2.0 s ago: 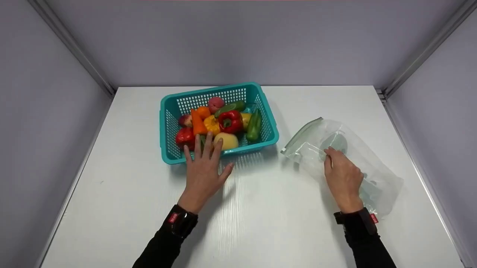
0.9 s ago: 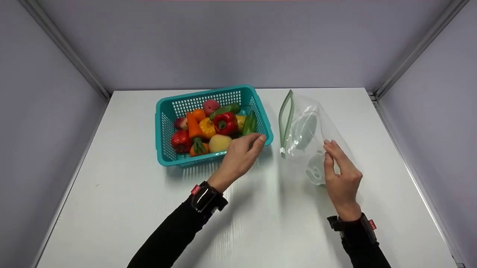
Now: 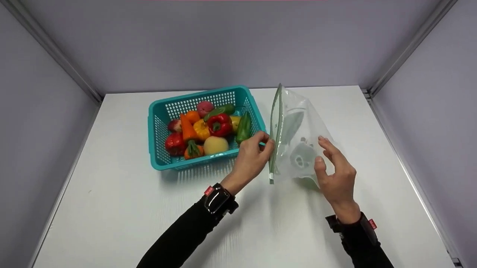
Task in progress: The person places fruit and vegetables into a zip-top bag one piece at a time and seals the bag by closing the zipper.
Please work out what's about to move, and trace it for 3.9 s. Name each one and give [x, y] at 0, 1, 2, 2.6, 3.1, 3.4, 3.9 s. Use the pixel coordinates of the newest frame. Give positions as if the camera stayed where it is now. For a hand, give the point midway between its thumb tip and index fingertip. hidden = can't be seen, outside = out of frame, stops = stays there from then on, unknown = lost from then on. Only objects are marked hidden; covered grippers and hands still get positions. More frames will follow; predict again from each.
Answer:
clear zip-top bag: [300, 140] [305, 142] [301, 148] [300, 149] [300, 150] [299, 151] [296, 150]
red bell pepper: [219, 125] [219, 125] [219, 125] [223, 125] [226, 124] [225, 124] [240, 114]
left hand: [272, 141] [272, 147] [263, 154] [233, 117] [229, 120] [227, 121] [239, 112]
right hand: [318, 149] [304, 130] [308, 133] [306, 134] [304, 135] [304, 135] [299, 134]

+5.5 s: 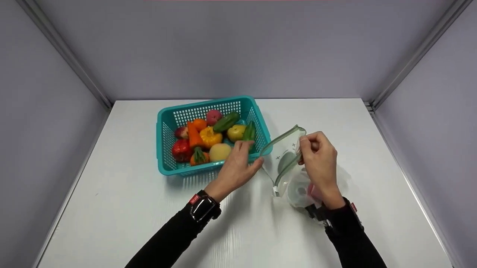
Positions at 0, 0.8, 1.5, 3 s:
clear zip-top bag: [298, 170] [309, 165] [302, 156] [295, 156]
red bell pepper: [316, 190] [327, 191] [300, 178] [299, 177]
left hand: [258, 151] [279, 139] [271, 140] [195, 132]
right hand: [300, 140] [320, 138] [330, 137] [316, 140]

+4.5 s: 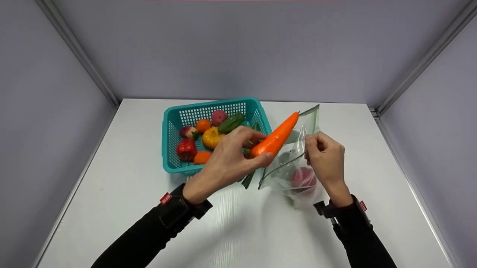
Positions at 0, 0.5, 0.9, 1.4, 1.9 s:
carrot with green leaves: [273, 140] [274, 144] [285, 141] [288, 155] [287, 150]
left hand: [267, 148] [271, 150] [281, 146] [279, 152] [271, 140]

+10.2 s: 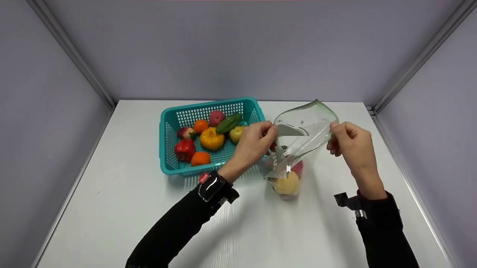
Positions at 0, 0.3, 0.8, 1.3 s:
clear zip-top bag: [297, 148] [297, 148] [296, 149] [317, 134]
red bell pepper: [296, 169] [295, 169] [294, 167] [311, 155]
pale yellow peach: [286, 184] [286, 183] [286, 184] [305, 174]
left hand: [274, 134] [275, 135] [278, 133] [291, 123]
right hand: [331, 132] [331, 133] [326, 132] [363, 116]

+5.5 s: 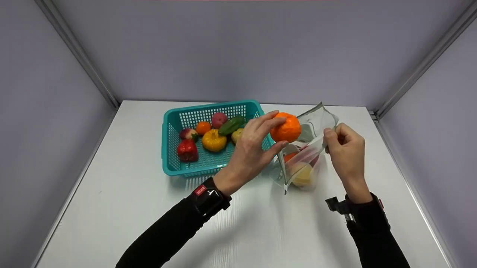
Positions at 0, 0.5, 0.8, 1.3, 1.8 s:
orange tangerine: [285, 128] [297, 139] [294, 139] [287, 150] [296, 152]
left hand: [285, 132] [297, 146] [296, 145] [290, 142] [261, 132]

